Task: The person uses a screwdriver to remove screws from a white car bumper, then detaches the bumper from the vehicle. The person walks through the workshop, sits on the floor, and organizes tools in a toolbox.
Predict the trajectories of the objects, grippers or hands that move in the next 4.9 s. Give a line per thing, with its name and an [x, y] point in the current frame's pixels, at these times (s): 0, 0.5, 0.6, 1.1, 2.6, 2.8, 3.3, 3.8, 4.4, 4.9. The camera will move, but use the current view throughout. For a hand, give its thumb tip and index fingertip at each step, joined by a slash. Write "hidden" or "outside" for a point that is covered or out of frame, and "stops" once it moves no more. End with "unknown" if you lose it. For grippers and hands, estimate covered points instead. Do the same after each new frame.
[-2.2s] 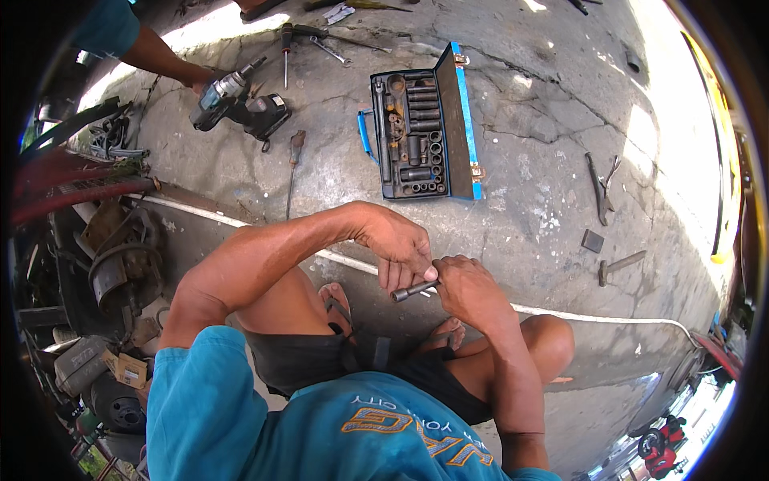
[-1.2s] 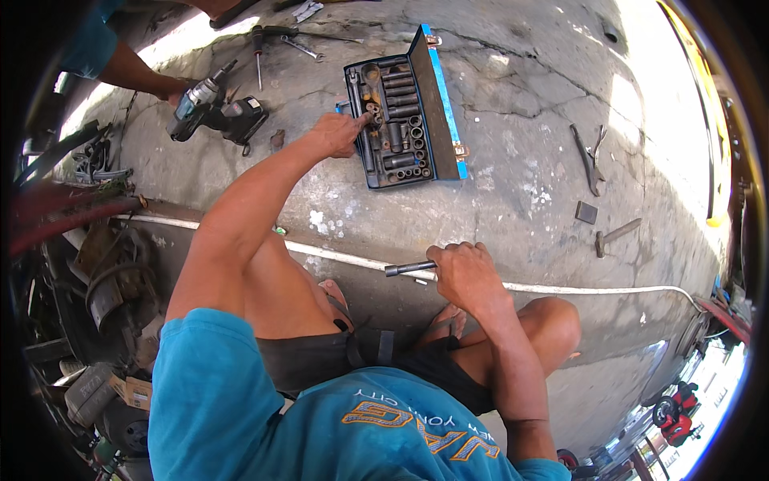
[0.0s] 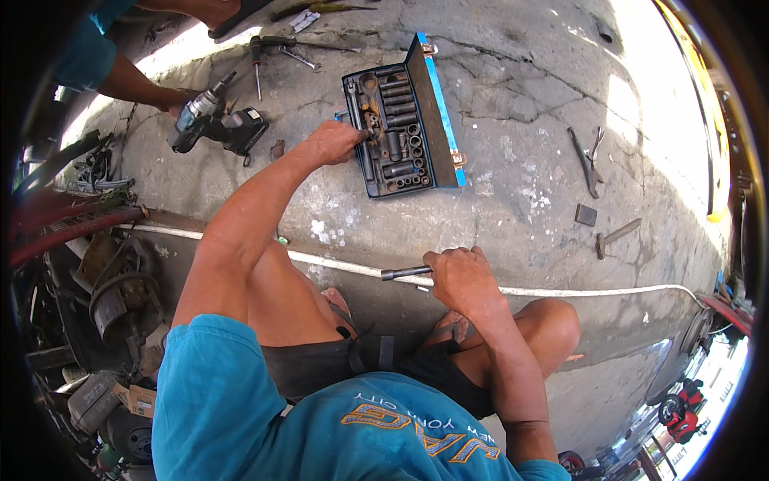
metal socket extension bar: [407, 272] [409, 266] [409, 263] [414, 218] [381, 151] [382, 137] [371, 124] [371, 124] hidden hidden
left hand: [347, 149]/[366, 132] [348, 151]/[377, 126] [347, 151]/[377, 124] [349, 149]/[358, 125] [338, 145]/[343, 133] [338, 146]/[342, 135] [336, 147]/[341, 135] [325, 144]/[330, 135] [309, 146]/[315, 135] [367, 144]/[365, 136]
right hand: [443, 272]/[438, 271] [438, 270]/[438, 267] [434, 267]/[438, 263] [431, 237]/[433, 235] [387, 174]/[392, 156] [384, 162]/[391, 152] [370, 168]/[385, 159] [461, 154]/[472, 151] [433, 167]/[430, 154] [463, 288]/[465, 263]

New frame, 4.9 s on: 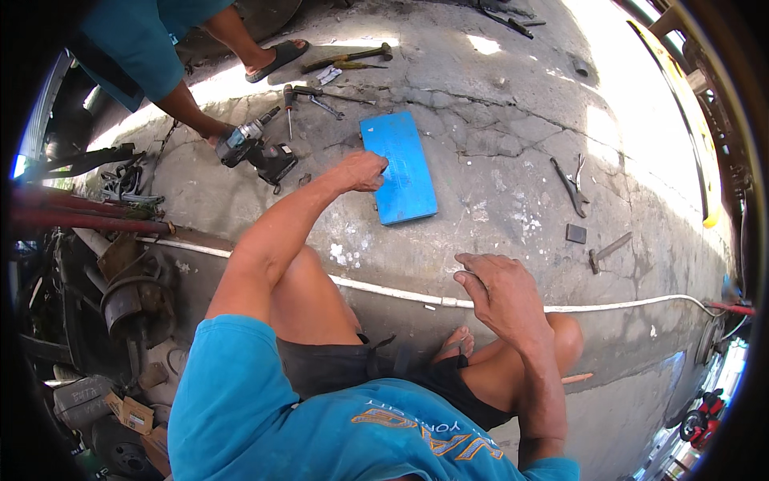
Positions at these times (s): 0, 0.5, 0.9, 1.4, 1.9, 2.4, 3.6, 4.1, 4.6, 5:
left hand: [379, 181]/[377, 175] [375, 225]/[376, 203] [388, 331]/[391, 301] [427, 386]/[420, 325] [469, 291]/[448, 261] [546, 322]/[543, 313] outside outside outside outside
right hand: [460, 275]/[460, 257] [424, 298]/[436, 284] [464, 282]/[472, 272] [517, 476]/[507, 469] outside [208, 439]/[216, 436] outside outside outside outside

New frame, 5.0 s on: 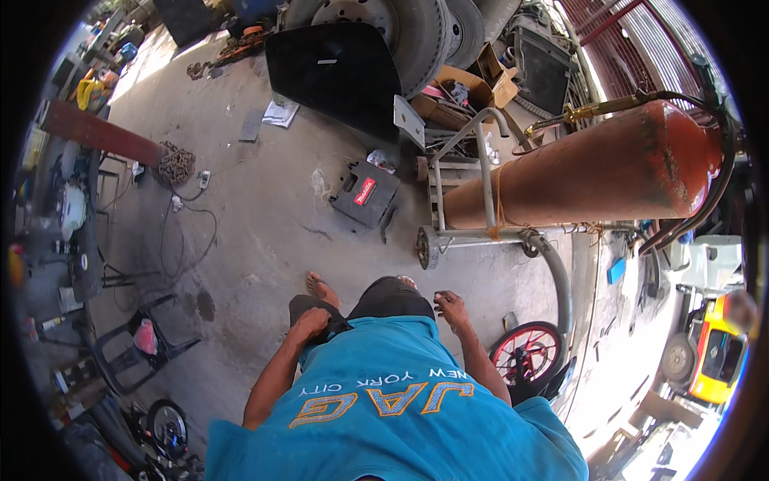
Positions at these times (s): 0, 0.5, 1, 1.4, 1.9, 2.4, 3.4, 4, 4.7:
left hand: [329, 321]/[327, 321] [288, 291]/[285, 292] [297, 226]/[291, 229] [312, 168]/[302, 170] [297, 127]/[287, 130] [284, 122]/[274, 123] [298, 129]/[312, 129] [298, 134]/[313, 133] [294, 143]/[306, 142]
right hand: [435, 296]/[433, 295] [361, 296]/[368, 287] [359, 259]/[362, 256] [343, 217]/[352, 219] [303, 184]/[302, 195] [280, 168]/[274, 179] [296, 154]/[295, 161] [281, 167]/[292, 183] [273, 182]/[282, 203]

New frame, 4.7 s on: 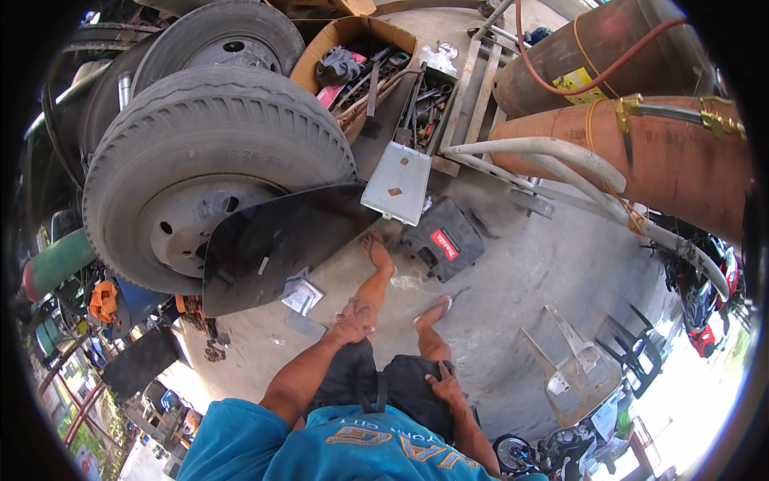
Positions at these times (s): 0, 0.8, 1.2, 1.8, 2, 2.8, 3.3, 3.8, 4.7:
gray Makita tool case: [443, 240] [443, 240] [442, 240] [440, 243] [440, 246] [453, 232] [454, 233] [454, 232] [454, 222]
left hand: [373, 330]/[368, 307] [412, 343]/[406, 320] [425, 322]/[429, 305] [416, 324]/[430, 312] [416, 331]/[431, 323] [409, 330]/[423, 319] [411, 329]/[424, 318] [410, 327]/[424, 318] [410, 321]/[422, 308]
right hand: [425, 375]/[441, 361] [446, 319]/[450, 310] [427, 270]/[428, 263] [434, 259]/[440, 252] [459, 256]/[465, 246] [500, 226]/[504, 216] [501, 226]/[505, 216] [502, 227]/[506, 216] [519, 218]/[525, 209]

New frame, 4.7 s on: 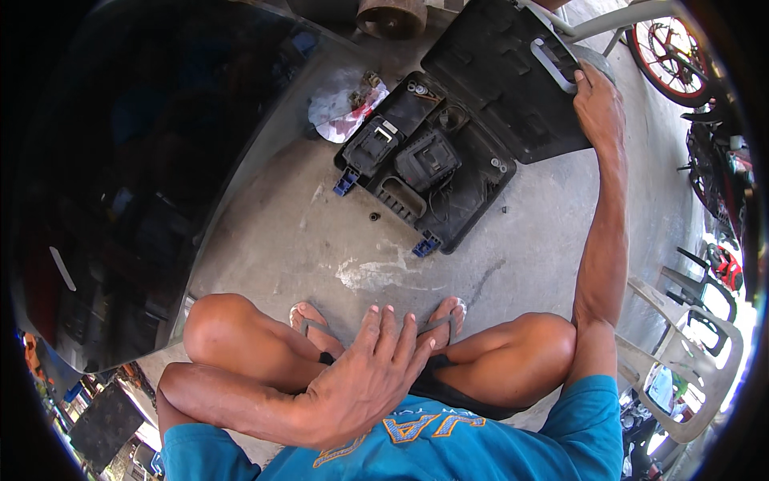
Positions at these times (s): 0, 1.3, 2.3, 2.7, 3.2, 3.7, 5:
gray Makita tool case: [447, 135] [455, 134] [464, 131] [469, 128] [473, 126] [481, 127] [467, 137]
black battery charger with cord: [428, 161] [428, 161] [428, 161] [428, 161] [428, 161] [436, 160] [479, 236]
left hand: [393, 378]/[421, 335] [387, 333]/[414, 296] [384, 140]/[389, 132] [394, 116]/[408, 94] [389, 120]/[393, 98] [443, 182]/[433, 122] [482, 256]/[507, 223]
right hand: [581, 69]/[580, 58] [575, 73]/[574, 60] [569, 79]/[570, 59] [567, 83]/[570, 63] [567, 86]/[570, 66] stops

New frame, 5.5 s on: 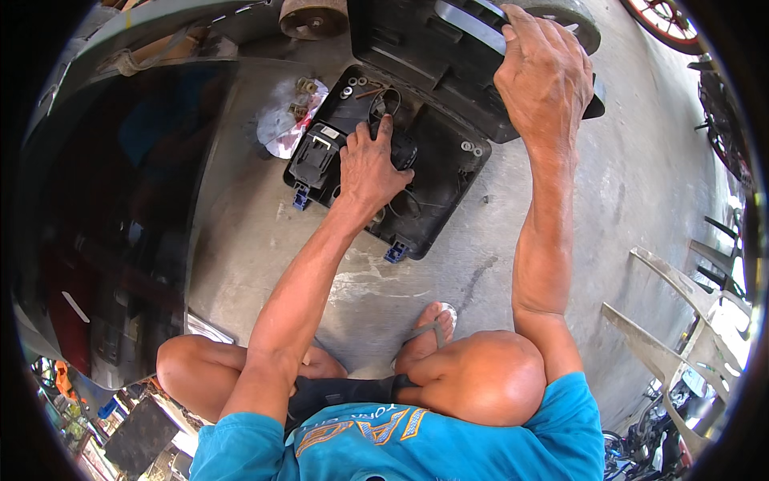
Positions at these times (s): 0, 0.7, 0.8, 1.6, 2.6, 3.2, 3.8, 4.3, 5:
gray Makita tool case: [417, 126] [418, 138] [420, 137] [399, 136] [383, 162] stops
left hand: [408, 175]/[387, 117] [383, 192]/[376, 120] [373, 206]/[371, 132] [290, 350]/[291, 297] [326, 351]/[336, 307] [310, 460]/[308, 434] [135, 373]/[134, 381] [240, 480]/[223, 319] [714, 318]/[669, 306]
right hand: [518, 32]/[516, 12] [512, 38]/[507, 14] [512, 39]/[508, 14] [501, 57]/[496, 29] [418, 241]/[415, 207] [520, 467]/[526, 453] outside outside/[574, 456] [729, 317]/[713, 313]

